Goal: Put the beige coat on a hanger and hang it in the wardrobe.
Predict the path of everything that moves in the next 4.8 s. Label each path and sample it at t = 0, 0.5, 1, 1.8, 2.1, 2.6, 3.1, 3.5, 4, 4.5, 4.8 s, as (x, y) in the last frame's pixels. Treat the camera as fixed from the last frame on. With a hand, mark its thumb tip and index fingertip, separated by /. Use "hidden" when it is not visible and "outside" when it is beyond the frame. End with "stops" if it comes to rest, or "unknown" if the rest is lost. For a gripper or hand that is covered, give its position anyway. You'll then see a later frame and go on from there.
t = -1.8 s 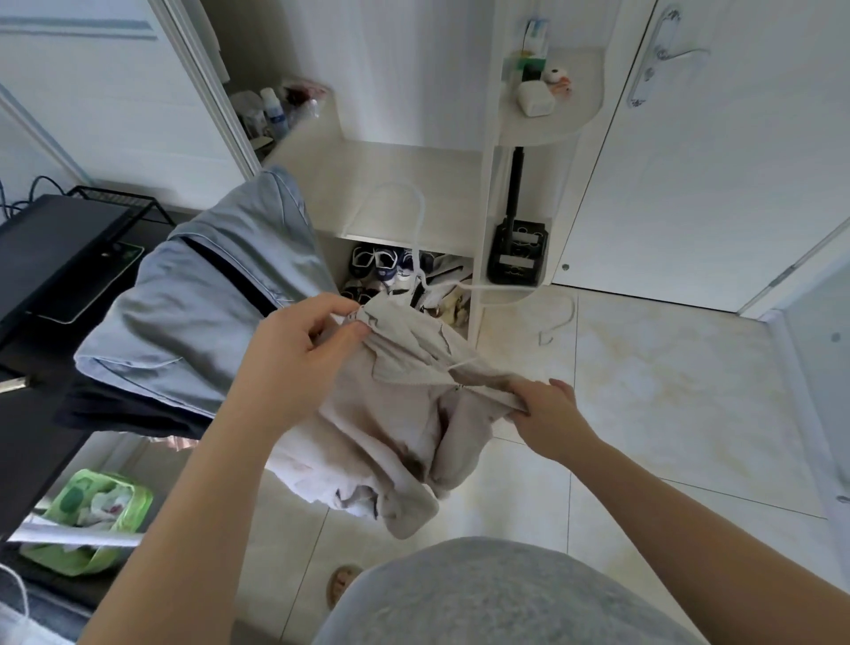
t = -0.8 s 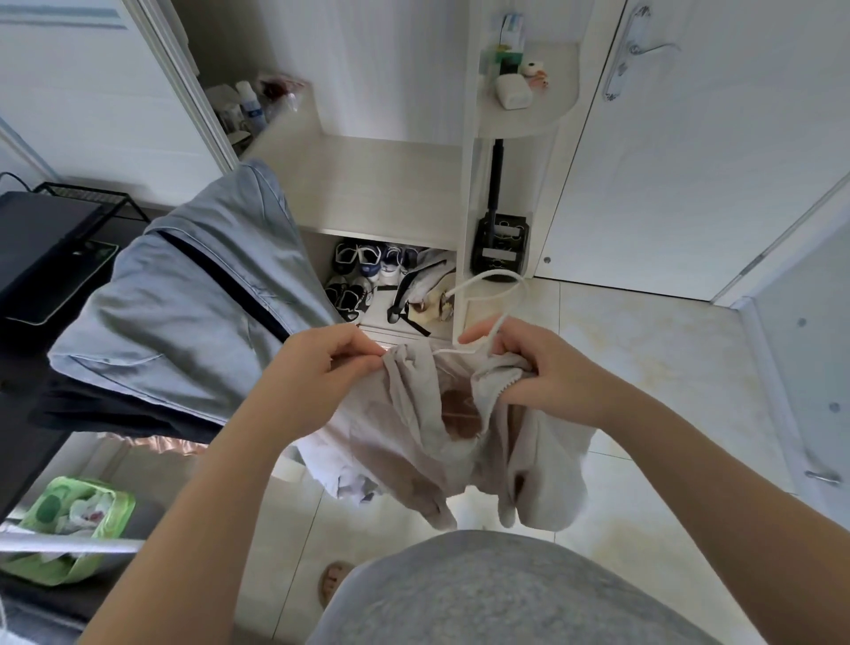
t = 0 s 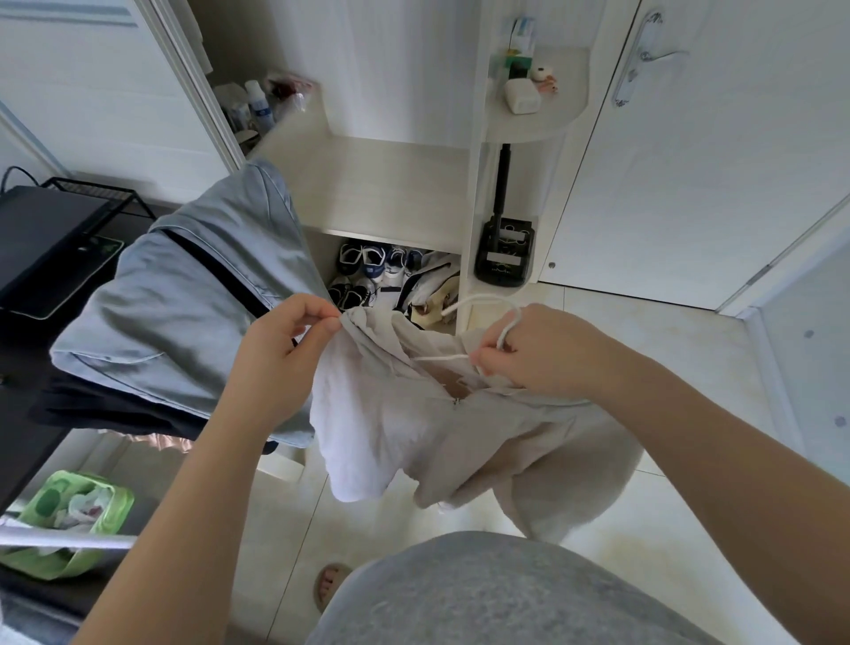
beige coat: (458, 426) (472, 424) (469, 417) (465, 442) (459, 438) (426, 415) (423, 427) (442, 425) (437, 406) (426, 401) (441, 398)
white clothes hanger: (498, 348) (507, 313) (533, 323) (498, 343) (472, 319) (402, 285) (447, 314) (454, 316) (386, 279) (394, 276) (443, 280)
left hand: (332, 319)/(341, 323) (337, 369)/(329, 374) (324, 360)/(309, 361) (380, 355)/(405, 329) (354, 337)/(373, 337) (300, 329)/(332, 314) (337, 341)/(372, 332) (351, 343)/(381, 337) (296, 336)/(325, 318) (302, 327)/(335, 313) (336, 321)/(369, 314)
right hand: (478, 344)/(509, 373) (479, 307)/(499, 342) (507, 325)/(518, 355) (466, 343)/(464, 368) (484, 345)/(481, 326) (557, 339)/(562, 348) (495, 332)/(489, 337) (466, 317)/(493, 351) (557, 344)/(559, 347) (563, 305)/(553, 302) (536, 313)/(537, 316)

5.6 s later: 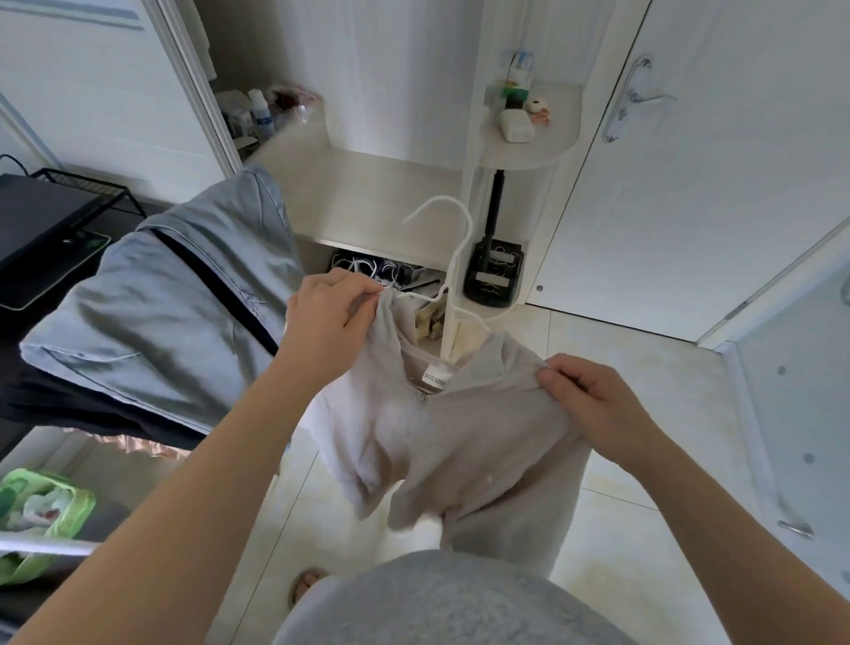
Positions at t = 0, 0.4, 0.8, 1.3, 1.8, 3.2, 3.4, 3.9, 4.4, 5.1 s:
beige coat: (445, 439) (461, 396) (399, 255) (323, 92) outside outside outside outside outside outside
white clothes hanger: (445, 293) (448, 233) (347, 71) outside outside outside outside outside outside outside
left hand: (370, 297)/(380, 293) (402, 321)/(408, 320) (373, 245)/(373, 241) (306, 76)/(310, 73) outside outside outside outside outside outside
right hand: (539, 371)/(549, 399) (491, 316)/(487, 334) (383, 156)/(385, 168) outside outside outside outside outside outside outside

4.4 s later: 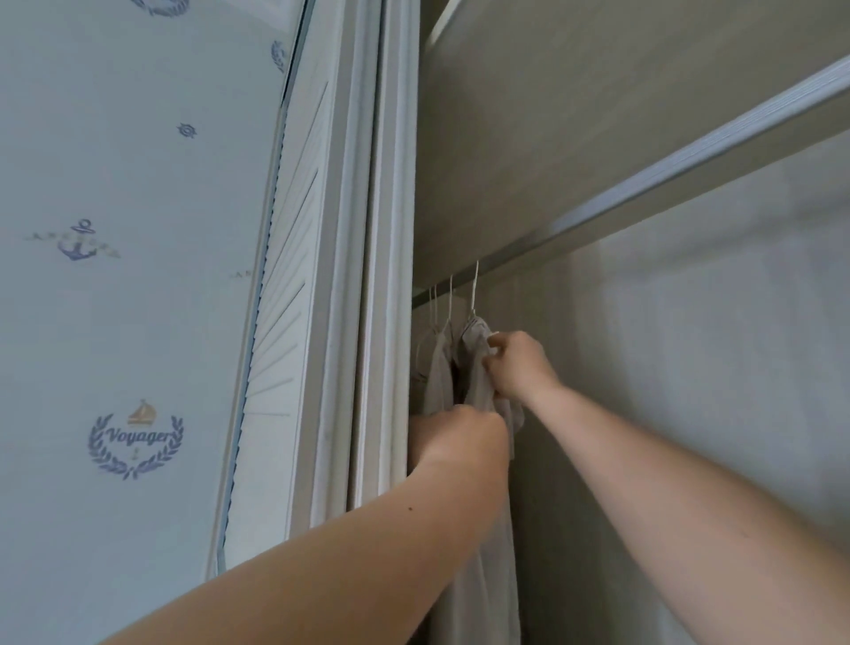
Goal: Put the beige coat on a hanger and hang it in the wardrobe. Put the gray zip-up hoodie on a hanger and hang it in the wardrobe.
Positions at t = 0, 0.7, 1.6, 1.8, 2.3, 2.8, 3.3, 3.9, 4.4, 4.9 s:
beige coat: (485, 525) outside hidden hidden hidden hidden hidden hidden hidden hidden
left hand: (470, 458)/(474, 452) (512, 541)/(490, 482) unknown
right hand: (490, 355)/(489, 340) (494, 389)/(496, 344) unknown

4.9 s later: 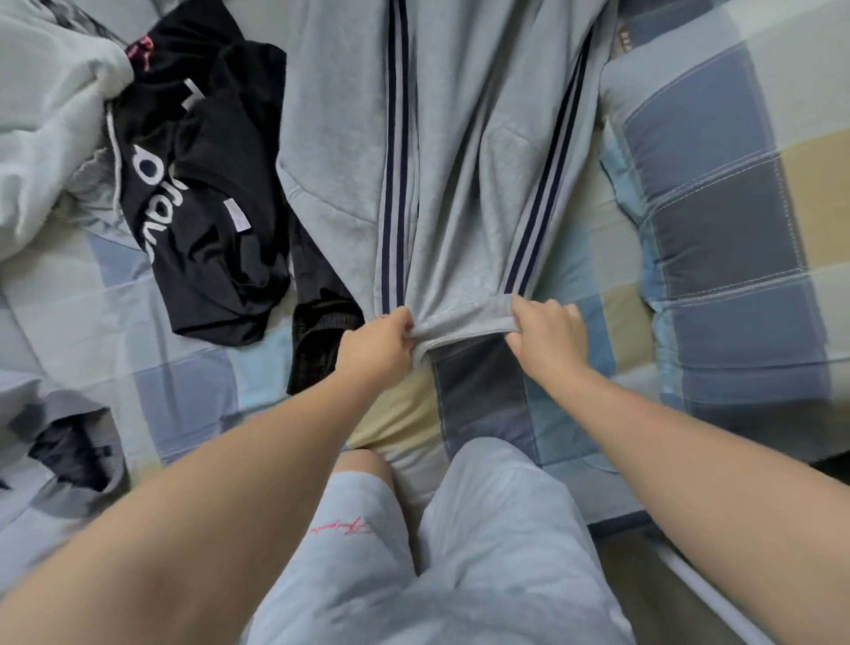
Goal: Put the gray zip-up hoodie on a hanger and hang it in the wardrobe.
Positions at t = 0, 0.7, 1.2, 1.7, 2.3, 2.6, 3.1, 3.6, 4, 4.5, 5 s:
gray zip-up hoodie with striped sleeves: (445, 153) (430, 250) (439, 229) (439, 229) (442, 221) (442, 212) (420, 287) (415, 305) (451, 348) (451, 581) outside
left hand: (411, 333)/(404, 332) (402, 365)/(398, 358) (450, 92)/(446, 55) (454, 51)/(432, 24) (450, 47)/(434, 14) (428, 71)/(434, 58) (426, 352)/(423, 340) (359, 488)/(343, 486) (462, 628)/(450, 623) unknown
right hand: (513, 329)/(518, 318) (487, 359)/(499, 362) (499, 114)/(507, 72) (484, 58)/(493, 32) (495, 37)/(503, 30) (502, 105)/(504, 91) (523, 343)/(514, 335) (499, 545)/(512, 561) outside unknown

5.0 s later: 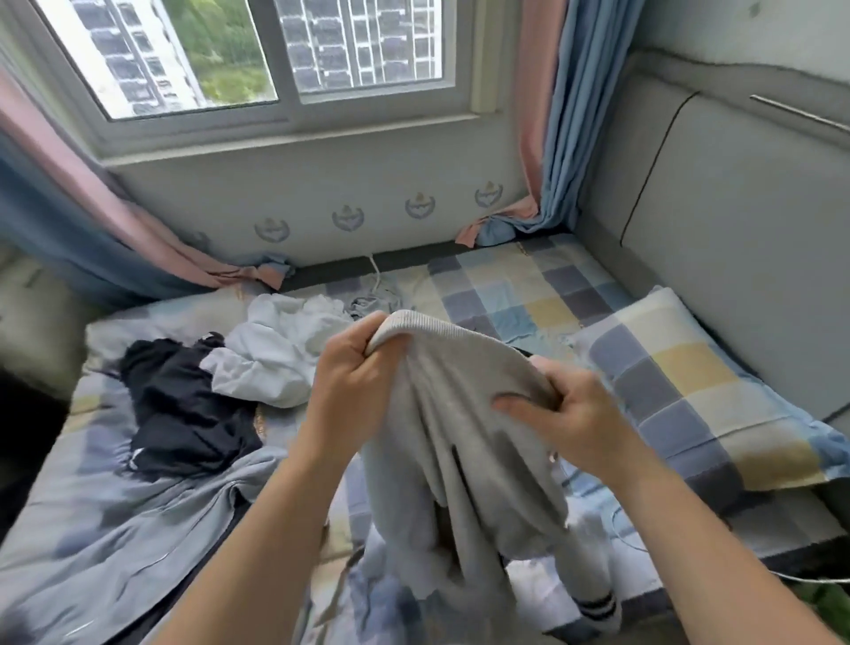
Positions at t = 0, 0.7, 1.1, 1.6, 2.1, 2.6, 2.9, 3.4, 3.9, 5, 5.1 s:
gray zip-up hoodie with striped sleeves: (465, 465) (404, 520) (450, 520) (403, 452) (474, 497) (484, 471) (414, 485) (399, 464) (474, 489) (400, 517) (398, 521)
left hand: (401, 338)/(393, 360) (346, 394)/(343, 357) (404, 406)/(417, 413) (302, 277)/(321, 288) (452, 446)/(430, 363) (419, 401)/(428, 422) (334, 354)/(354, 381) (341, 311)/(352, 327) (382, 368)/(394, 365) (363, 399)/(369, 416) (351, 397)/(363, 410)
right hand: (497, 400)/(519, 402) (442, 439)/(446, 457) (440, 414)/(467, 419) (497, 439)/(514, 448) (470, 340)/(455, 356) (457, 371)/(457, 309) (464, 449)/(462, 428) (423, 439)/(430, 438) (483, 426)/(481, 447) (499, 408)/(488, 408) (466, 444)/(460, 441)

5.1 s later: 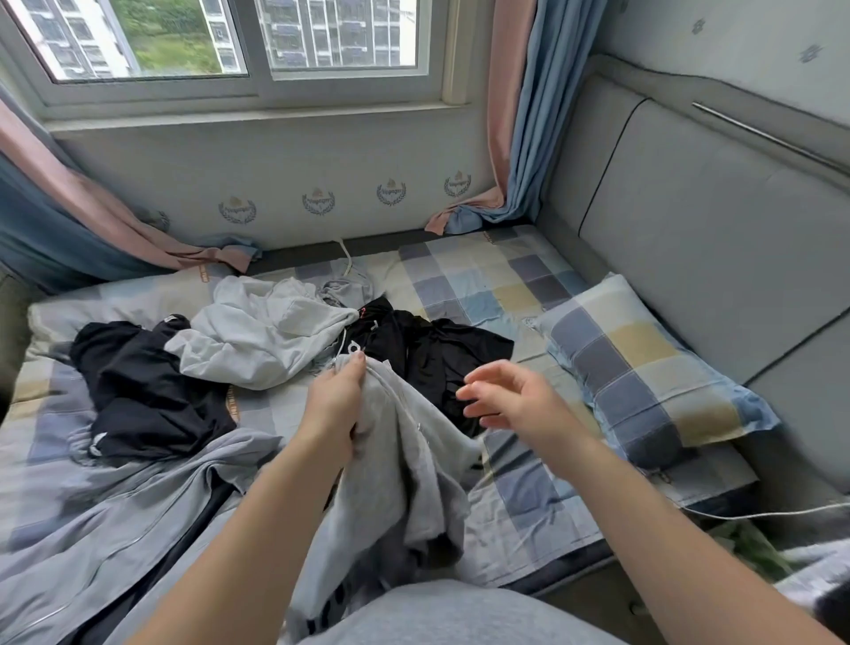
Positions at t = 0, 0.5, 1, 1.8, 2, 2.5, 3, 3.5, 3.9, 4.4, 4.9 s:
gray zip-up hoodie with striped sleeves: (392, 479) (397, 465) (445, 424) (491, 458) (490, 466) (438, 471) (408, 479) (419, 485) (438, 486) (448, 461) (437, 466)
left hand: (361, 352)/(373, 364) (371, 342)/(384, 334) (478, 466)/(498, 497) (427, 417)/(438, 456) (430, 478)/(439, 480) (391, 377)/(408, 382) (387, 359)/(396, 369) (345, 407)/(355, 409) (358, 406)/(380, 412) (383, 435)/(400, 427) (412, 439)/(403, 438)
right hand: (473, 386)/(467, 385) (440, 417)/(434, 429) (521, 345)/(511, 347) (582, 317)/(572, 344) (583, 317)/(576, 351) (546, 386)/(546, 384) (473, 427)/(484, 432) (503, 410)/(487, 411) (527, 392)/(493, 404) (526, 437)/(514, 393) (514, 458)/(505, 441)

